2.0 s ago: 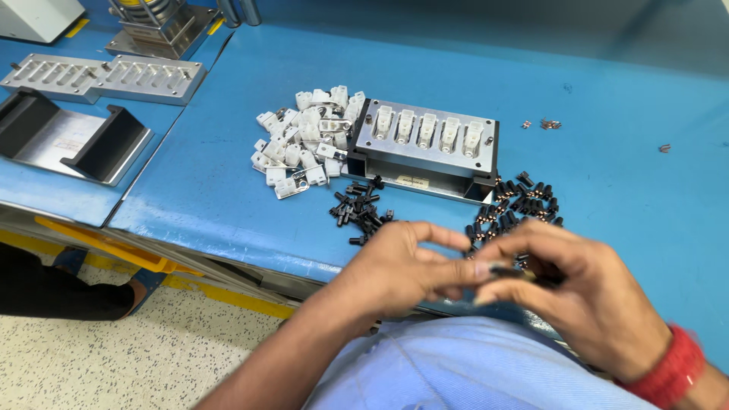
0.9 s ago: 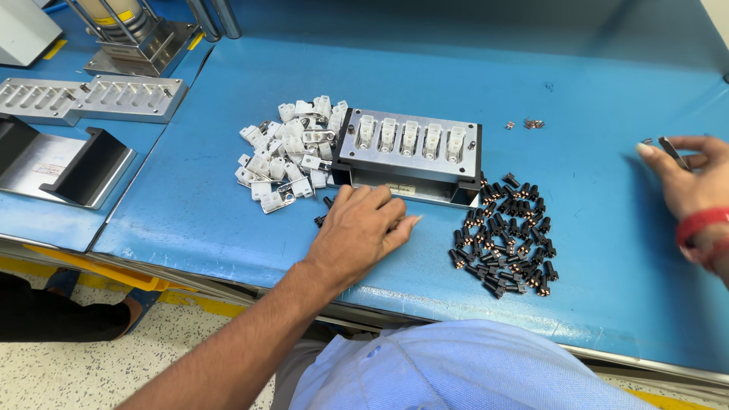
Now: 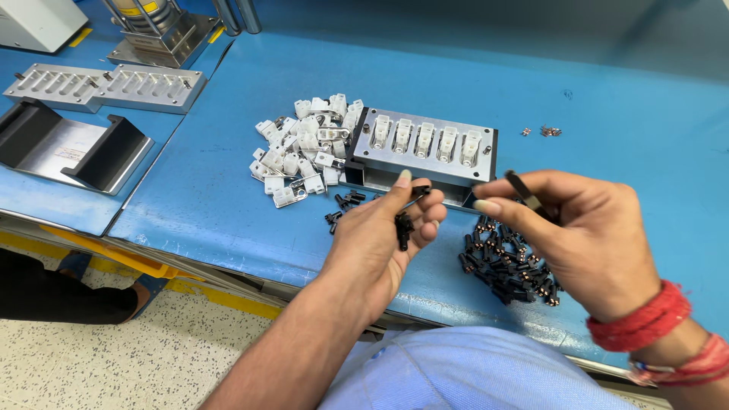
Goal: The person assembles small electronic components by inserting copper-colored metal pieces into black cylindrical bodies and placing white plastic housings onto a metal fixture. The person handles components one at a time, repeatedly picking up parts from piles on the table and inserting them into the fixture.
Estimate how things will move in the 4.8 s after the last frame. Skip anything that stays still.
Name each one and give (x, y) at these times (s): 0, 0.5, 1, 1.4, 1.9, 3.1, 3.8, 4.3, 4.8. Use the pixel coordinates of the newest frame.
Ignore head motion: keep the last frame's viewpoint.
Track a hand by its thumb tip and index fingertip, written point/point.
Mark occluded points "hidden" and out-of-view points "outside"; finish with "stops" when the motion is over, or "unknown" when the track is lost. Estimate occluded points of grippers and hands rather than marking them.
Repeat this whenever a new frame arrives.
metal tweezers: (529, 197) (480, 206) (524, 203) (545, 159) (546, 123) (540, 165) (614, 126) (579, 134) (534, 190)
handful of black cylindrical bodies: (406, 222) (421, 241) (431, 251) (438, 258) (429, 255) (431, 255) (432, 255) (424, 238) (441, 245)
left hand: (404, 177)/(427, 189) (420, 184)/(434, 203) (468, 192)/(474, 220) (446, 224)/(463, 225) (449, 201)/(471, 217) (441, 227)/(454, 230) (451, 209)/(461, 225) (478, 215)/(459, 252) (461, 192)/(470, 225)
right hand: (494, 205)/(490, 189) (452, 203)/(451, 170) (478, 217)/(483, 176) (516, 177)/(524, 165) (521, 138)/(539, 123) (511, 185)/(519, 170) (587, 139)/(594, 127) (544, 152)/(565, 142) (502, 211)/(496, 193)

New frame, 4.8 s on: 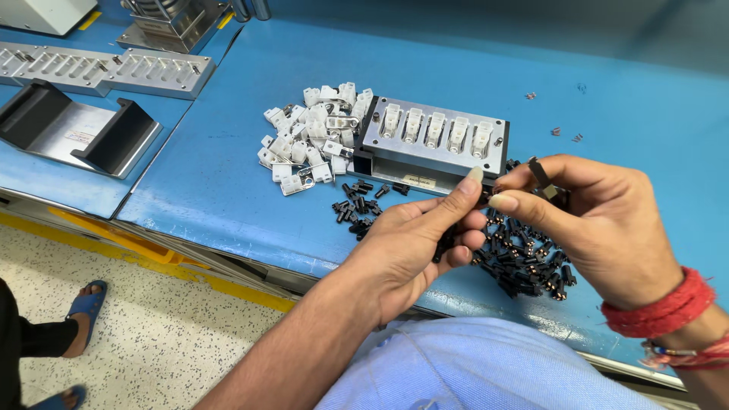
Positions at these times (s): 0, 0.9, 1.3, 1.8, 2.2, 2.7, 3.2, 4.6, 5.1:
metal tweezers: (546, 183) (553, 161) (585, 130) (559, 142) (498, 197) (570, 188) (614, 133) (493, 193) (559, 200)
handful of black cylindrical bodies: (449, 237) (438, 265) (442, 264) (418, 240) (421, 244) (424, 248) (427, 252) hidden hidden
left hand: (470, 183)/(478, 217) (448, 234)/(466, 240) (482, 229)/(482, 251) (440, 196)/(454, 209) (449, 201)/(437, 198) (434, 250)/(449, 243) (427, 211)/(455, 237) (445, 190)/(439, 194) (467, 234)/(459, 235)
right hand: (512, 204)/(506, 185) (533, 182)/(524, 160) (556, 146)/(571, 128) (523, 162)/(525, 144) (465, 221)/(461, 183) (537, 217)/(537, 196) (579, 144)/(592, 135) (471, 212)/(462, 198) (516, 215)/(510, 199)

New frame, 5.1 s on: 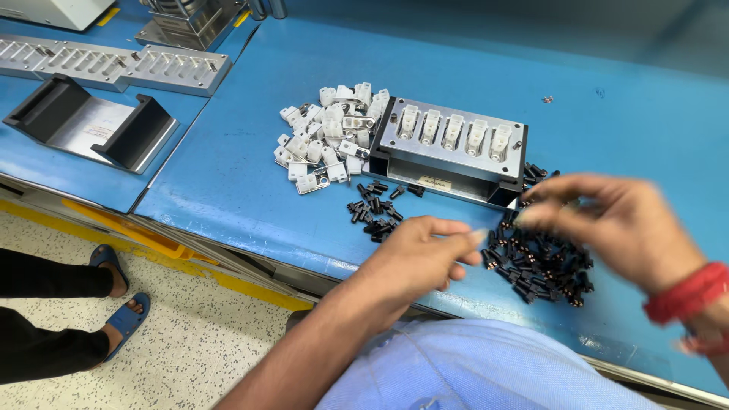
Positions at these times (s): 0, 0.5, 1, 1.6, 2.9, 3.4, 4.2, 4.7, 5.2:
metal tweezers: (575, 205) (610, 115) (581, 86) (538, 229) (634, 182) (649, 192) outside outside (579, 304)
metal fixture plate with five white housings: (452, 137) (452, 137) (452, 137) (452, 137) (421, 116) (67, 114) hidden hidden hidden
metal five-slot fixture plate: (179, 69) (179, 69) (179, 69) (179, 69) (179, 69) (179, 69) (197, 78) (388, 98) (446, 150)
left hand: (481, 237)/(472, 238) (441, 210)/(453, 242) (429, 206)/(433, 210) (494, 251)/(477, 231) (395, 137)/(401, 128) (37, 99)/(62, 106) (209, 113)/(239, 65) (389, 148)/(439, 82) (455, 197)/(502, 118)
right hand: (531, 220)/(524, 203) (579, 126)/(592, 119) (541, 109)/(547, 100) (503, 267)/(485, 230) (620, 172)/(615, 182) (633, 182)/(639, 198) outside/(724, 244) (718, 365)/(696, 355) (534, 300)/(535, 278)

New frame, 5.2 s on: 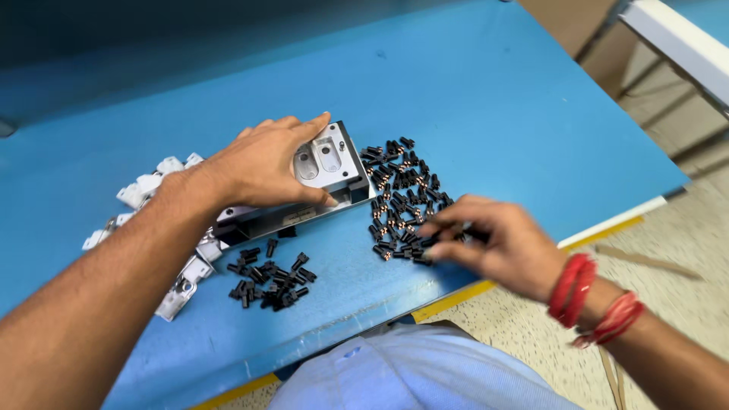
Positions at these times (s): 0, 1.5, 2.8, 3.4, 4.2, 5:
metal tweezers: (461, 232) (321, 224) (355, 210) (367, 172) (383, 221) (309, 180)
white plastic housing: hidden (198, 253) (292, 251) (236, 174) stops
white plastic housing: hidden hidden hidden hidden (187, 298) (284, 246)
left hand: (328, 205)/(321, 114) (220, 269)/(209, 283) (323, 253)/(312, 230) (259, 178)/(234, 150) (216, 311)/(169, 307) (260, 217)/(288, 201)
right hand: (433, 251)/(424, 232) (307, 247)/(304, 251) (346, 231)/(334, 211) (352, 189)/(344, 166) (372, 246)/(373, 225) (292, 217)/(297, 220)

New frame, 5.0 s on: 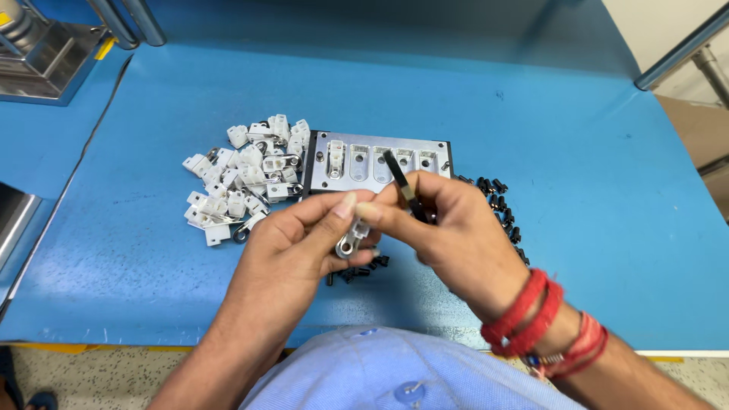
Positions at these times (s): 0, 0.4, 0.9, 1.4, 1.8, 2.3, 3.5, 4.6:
metal tweezers: (404, 187) (450, 221) (479, 180) (517, 224) (461, 265) (443, 260) (438, 224) (451, 244)
white plastic housing: (352, 237) (340, 237) (358, 162) stops
white plastic housing: hidden hidden hidden hidden (250, 228) (283, 213) (373, 247) (354, 250)
left hand: (350, 203)/(373, 198) (360, 248)/(364, 224) (362, 183)/(354, 159) (284, 207)/(265, 182) (282, 252)/(258, 221) (305, 223)/(285, 208) (397, 260)/(384, 235) (376, 261)/(375, 239)
right hand: (376, 214)/(375, 219) (425, 247)/(420, 224) (446, 197)/(448, 169) (494, 246)/(483, 241) (434, 293)/(449, 271) (410, 269)/(422, 275) (404, 260)/(398, 233) (423, 263)/(424, 237)

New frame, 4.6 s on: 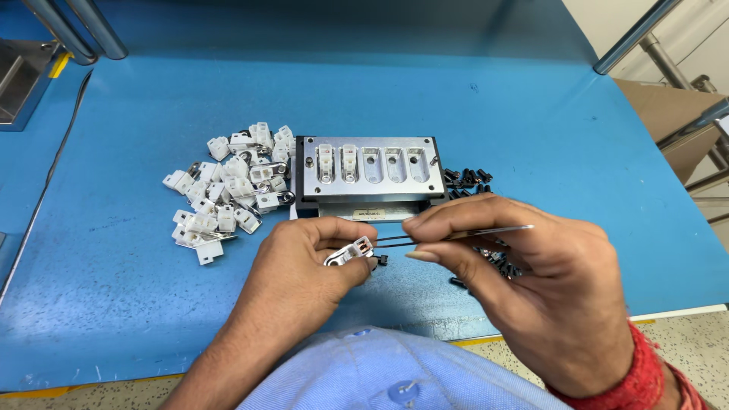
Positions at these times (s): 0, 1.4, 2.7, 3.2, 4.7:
metal tweezers: (453, 236) (481, 210) (472, 217) (435, 213) (482, 275)
white plastic housing: (350, 252) (372, 161) stops
white plastic housing: (210, 252) (202, 252) (356, 238) (353, 248) (395, 162)
left hand: (375, 260)/(371, 239) (215, 261)/(193, 235) (376, 246)/(376, 224) (371, 260)/(377, 224) (319, 235)/(307, 200)
right hand: (427, 258)/(426, 232) (447, 227)/(445, 206) (443, 243)/(439, 226) (415, 230)/(407, 204) (451, 292)/(458, 268)

